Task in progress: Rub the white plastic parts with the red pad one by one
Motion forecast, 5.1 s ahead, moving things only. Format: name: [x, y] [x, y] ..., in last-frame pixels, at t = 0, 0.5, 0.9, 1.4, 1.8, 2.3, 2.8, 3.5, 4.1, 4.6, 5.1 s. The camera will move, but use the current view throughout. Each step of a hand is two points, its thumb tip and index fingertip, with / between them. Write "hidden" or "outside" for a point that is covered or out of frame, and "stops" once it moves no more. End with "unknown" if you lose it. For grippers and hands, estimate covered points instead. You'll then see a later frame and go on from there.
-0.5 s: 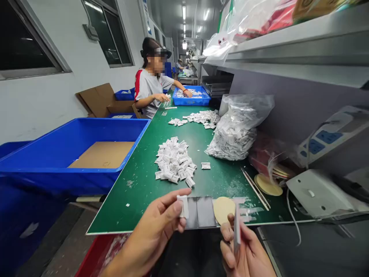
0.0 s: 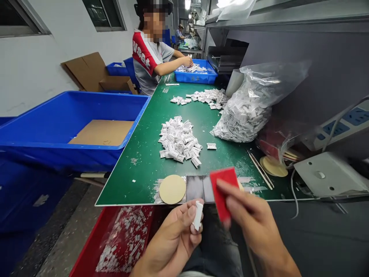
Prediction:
red sanding pad: [225, 192] [206, 236] [232, 193] [194, 234] [216, 211] [218, 183] [223, 205] [229, 183] [223, 191] [229, 203] [219, 206]
white plastic part: [198, 215] [197, 212] [171, 212] [188, 212] [193, 230] [190, 228] [188, 223] [187, 226] [184, 228] [188, 226] [196, 231]
left hand: [199, 208]/[203, 204] [190, 224]/[185, 216] [177, 215]/[163, 200] [189, 229]/[181, 225] [193, 228]/[184, 221] [189, 229]/[182, 222] [183, 230]/[179, 231] [190, 226]/[185, 230] [186, 230]/[177, 231] [190, 228]/[183, 219] [198, 237]/[189, 226]
right hand: [220, 208]/[210, 191] [217, 234]/[203, 218] [232, 192]/[223, 180] [205, 231]/[197, 216] [207, 206]/[200, 195] [215, 183]/[207, 178] [230, 206]/[216, 196] [209, 195]/[206, 182] [210, 194]/[204, 186] [233, 205]/[220, 194] [211, 214]/[205, 210]

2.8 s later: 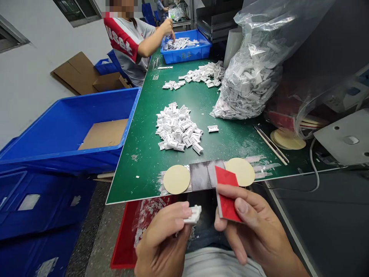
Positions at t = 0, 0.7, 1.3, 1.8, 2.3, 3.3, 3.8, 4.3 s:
red sanding pad: [228, 194] [234, 168] [228, 176] [234, 192] [223, 195] [239, 191] [234, 210] [243, 210]
white plastic part: [193, 215] [192, 218] [189, 220] [193, 218] [202, 222] [203, 239] [206, 236] [209, 233]
left hand: [189, 221]/[182, 225] [195, 217]/[189, 223] [191, 222]/[181, 225] [194, 220]/[187, 211] [204, 228]/[195, 217] [204, 238]/[192, 239] unknown
right hand: [236, 194]/[218, 184] [212, 183]/[207, 170] [213, 182]/[206, 174] [238, 193]/[222, 182] [215, 205]/[207, 201] [236, 198]/[221, 192] [224, 229]/[218, 221] [248, 214]/[223, 200]

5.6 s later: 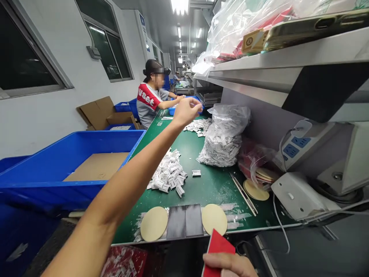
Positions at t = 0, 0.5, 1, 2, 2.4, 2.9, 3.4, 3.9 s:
red sanding pad: hidden hidden [173, 256] [170, 233] [176, 234] [184, 234] outside outside
white plastic part: [196, 173] [199, 171] [176, 232] [160, 248] [164, 244] [151, 249] [161, 265] [160, 270]
left hand: [205, 107]/[204, 110] [207, 173]/[206, 170] [173, 233]/[162, 222] [159, 256]/[128, 256] [157, 259]/[120, 267] [154, 244]/[143, 236] [158, 252]/[160, 259] [159, 262]/[158, 260]

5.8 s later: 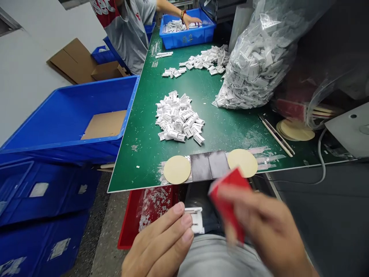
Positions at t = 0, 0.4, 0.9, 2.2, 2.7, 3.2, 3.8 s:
red sanding pad: [232, 202] [228, 174] [227, 268] hidden hidden [265, 188] [209, 225]
white plastic part: hidden hidden hidden hidden hidden [190, 91] [197, 198]
right hand: [222, 203]/[210, 191] [220, 172]/[209, 162] [227, 187]/[197, 181] unknown

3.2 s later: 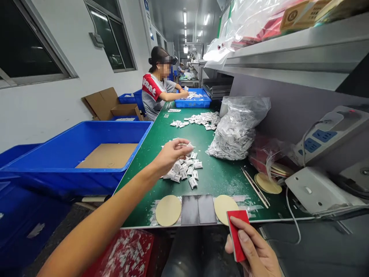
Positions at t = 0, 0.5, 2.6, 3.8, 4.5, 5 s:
red sanding pad: [239, 234] [191, 253] [210, 205] [210, 217] [209, 226] [192, 265]
white plastic part: [190, 146] [184, 236] [179, 241] [179, 247] [189, 245] [193, 238]
left hand: [193, 150]/[192, 146] [180, 226]/[183, 225] [176, 256]/[143, 236] [180, 240]/[177, 233] [179, 255]/[190, 246] [188, 244]/[190, 238]
right hand: [239, 226]/[230, 217] [197, 249]/[188, 245] [204, 219]/[196, 206] [207, 206]/[199, 200] [201, 222]/[198, 207] outside

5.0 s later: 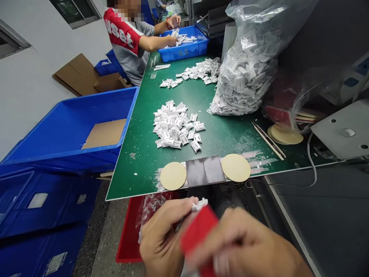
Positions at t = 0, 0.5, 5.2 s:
red sanding pad: [200, 237] [239, 178] hidden
left hand: [195, 210]/[195, 206] [199, 208]/[201, 206] [192, 189]/[191, 176]
right hand: [212, 262]/[188, 272] [229, 190]/[212, 191] unknown

